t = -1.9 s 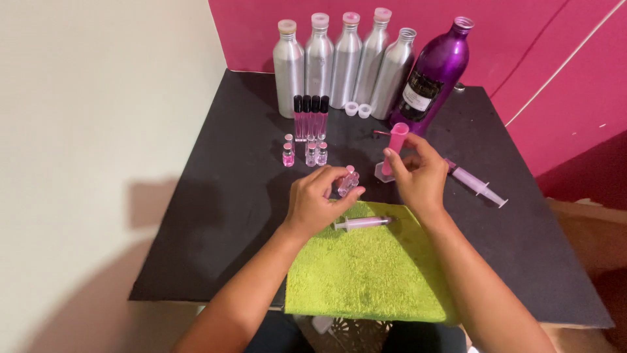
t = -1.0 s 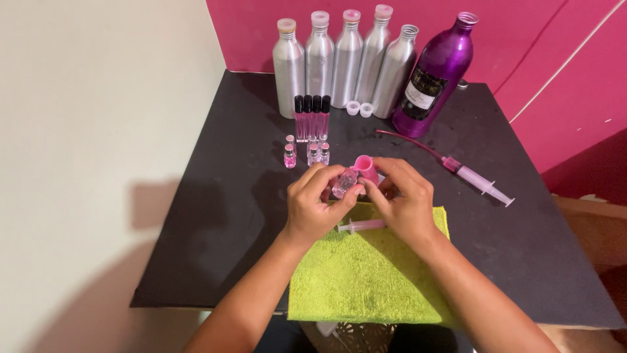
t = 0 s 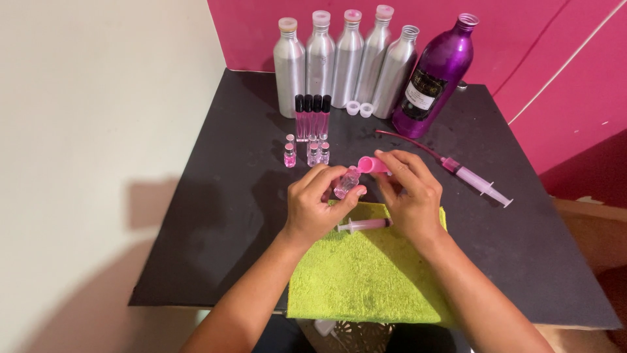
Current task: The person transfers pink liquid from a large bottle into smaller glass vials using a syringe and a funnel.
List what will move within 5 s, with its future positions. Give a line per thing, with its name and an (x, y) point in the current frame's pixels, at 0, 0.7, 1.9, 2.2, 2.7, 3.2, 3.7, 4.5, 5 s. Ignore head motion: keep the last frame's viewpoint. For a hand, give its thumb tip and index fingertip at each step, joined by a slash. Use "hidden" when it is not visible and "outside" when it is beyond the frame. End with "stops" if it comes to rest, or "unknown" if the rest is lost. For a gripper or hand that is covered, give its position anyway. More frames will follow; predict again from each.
pink graduated cylinder: (380, 167) (384, 162) (392, 160) (393, 160) (394, 160) (394, 159) (392, 161) (399, 157) (402, 166)
left hand: (362, 185)/(349, 172) (364, 186)/(350, 174) (364, 190)/(352, 177) (365, 190)/(353, 177) (364, 191)/(353, 177) (365, 192)/(353, 177) (365, 192)/(352, 178) (365, 197)/(356, 184) (352, 185)/(340, 171)
right hand: (377, 171)/(376, 153) (380, 170)/(376, 153) (389, 167)/(381, 149) (389, 166)/(381, 150) (390, 166)/(381, 150) (390, 167)/(381, 151) (390, 168)/(380, 152) (394, 155)/(405, 141) (350, 242)/(347, 217)

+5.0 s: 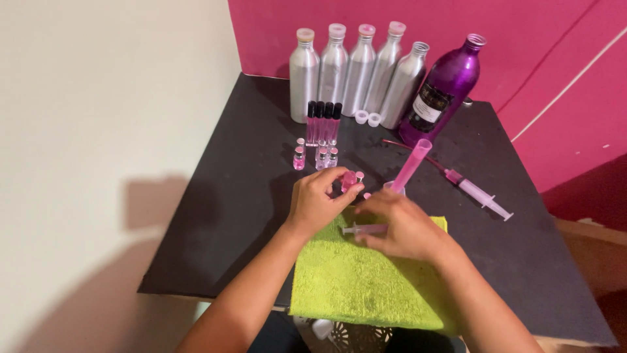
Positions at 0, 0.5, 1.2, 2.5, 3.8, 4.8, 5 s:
small glass vial: (348, 180) (373, 210) (386, 229) stops
small syringe with needle: (368, 229) (444, 177) (437, 172) (449, 179) (467, 175) (467, 181) (468, 182)
left hand: (361, 188)/(351, 174) (382, 215)/(378, 205) (390, 234)/(392, 221) (397, 237)/(396, 222) (398, 240)/(389, 226) stops
right hand: (356, 243)/(354, 218) (453, 182)/(442, 158) (459, 163)/(434, 166) (482, 170)/(438, 182) (517, 163)/(459, 189) (500, 164)/(466, 190) (500, 165)/(466, 190)

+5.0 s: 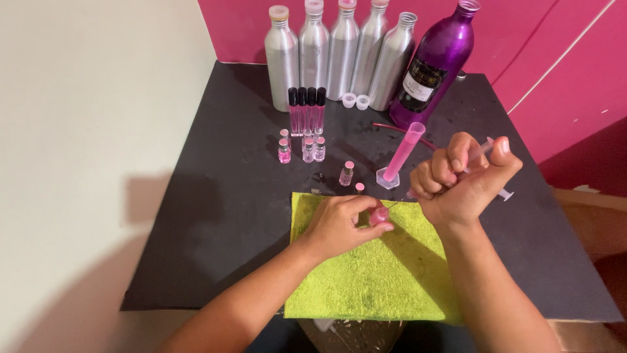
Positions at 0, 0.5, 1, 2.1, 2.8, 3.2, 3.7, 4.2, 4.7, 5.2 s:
small glass vial: (378, 217) (379, 217) (378, 216) (378, 214) (378, 215) (366, 202) (324, 166) (324, 165) (337, 178) (337, 182)
small syringe with needle: (458, 165) (459, 164) (460, 164) (458, 159) (462, 158) (462, 151) (359, 234) stops
silver vial cap with pink top: (360, 188) (360, 188) (360, 188) (360, 188) (360, 188) (360, 188) (360, 188) (356, 183) (355, 161) (347, 166)
left hand: (391, 228)/(380, 213) (390, 228)/(382, 214) (390, 228)/(382, 214) (388, 226)/(382, 209) (386, 224)/(382, 208) (378, 211)/(373, 197) (336, 170)/(326, 160) (337, 170)/(323, 160) (345, 184)/(337, 170) (348, 185)/(339, 175)
right hand: (494, 142)/(458, 172) (494, 140)/(457, 172) (494, 140)/(458, 171) (502, 143)/(456, 151) (505, 142)/(460, 150) (489, 136)/(457, 145) (352, 246)/(342, 237) (349, 193)/(355, 178) (351, 162)/(347, 148) (336, 177)/(344, 165)

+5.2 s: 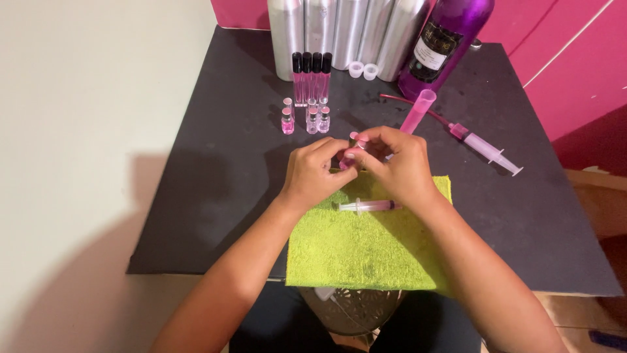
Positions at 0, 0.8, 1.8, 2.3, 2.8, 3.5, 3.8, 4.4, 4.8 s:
small glass vial: (348, 159) (351, 157) (336, 149) (315, 105) (312, 118) stops
silver vial cap with pink top: (360, 142) (358, 148) (344, 138) hidden hidden (310, 109) stops
left hand: (359, 162)/(351, 152) (363, 160)/(353, 151) (354, 144)/(335, 143) (342, 153)/(319, 156) (333, 162)/(327, 164) stops
right hand: (347, 153)/(356, 141) (356, 148)/(375, 153) (343, 138)/(341, 128) (319, 107)/(313, 83) (318, 120)/(312, 99) (322, 133)/(319, 103) (328, 133)/(321, 108) (331, 138)/(324, 116) (333, 138)/(329, 123)

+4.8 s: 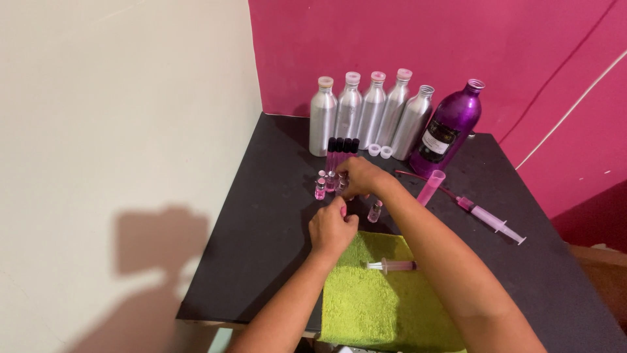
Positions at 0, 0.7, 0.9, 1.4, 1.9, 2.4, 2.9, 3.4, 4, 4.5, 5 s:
small glass vial: (374, 213) (374, 213) (374, 213) (373, 211) (369, 220) (369, 225) (369, 221) (359, 210) (359, 206) (365, 204) (383, 207)
silver vial cap with pink top: (378, 204) (378, 204) (378, 204) (379, 209) (380, 213) (377, 222) (389, 227) (388, 225) stops
bunch of four empty capped vials: (345, 183) (369, 188) (368, 187) (375, 188) stops
left hand: (348, 218)/(342, 219) (349, 216)/(342, 217) (349, 216)/(342, 216) (372, 226)/(360, 216) (374, 226)/(371, 223) (384, 233)/(365, 231) (377, 231)/(368, 226) (368, 213)/(361, 207) (369, 207)/(362, 208) (363, 213)/(365, 207) (386, 218)/(379, 201)
right hand: (346, 198)/(343, 186) (367, 204)/(362, 184) (372, 197)/(366, 170) (376, 211)/(373, 205) (381, 224)/(380, 224) (377, 228)/(372, 225) (385, 223)/(389, 228) (383, 230)/(379, 219) (449, 189)/(460, 183) (426, 195)/(444, 180) (416, 195)/(423, 178)

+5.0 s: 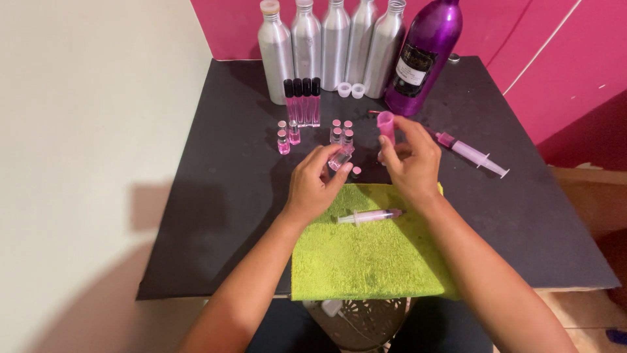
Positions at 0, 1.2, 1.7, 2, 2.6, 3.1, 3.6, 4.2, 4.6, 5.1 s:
right hand: (385, 138)/(391, 118) (373, 145)/(369, 131) stops

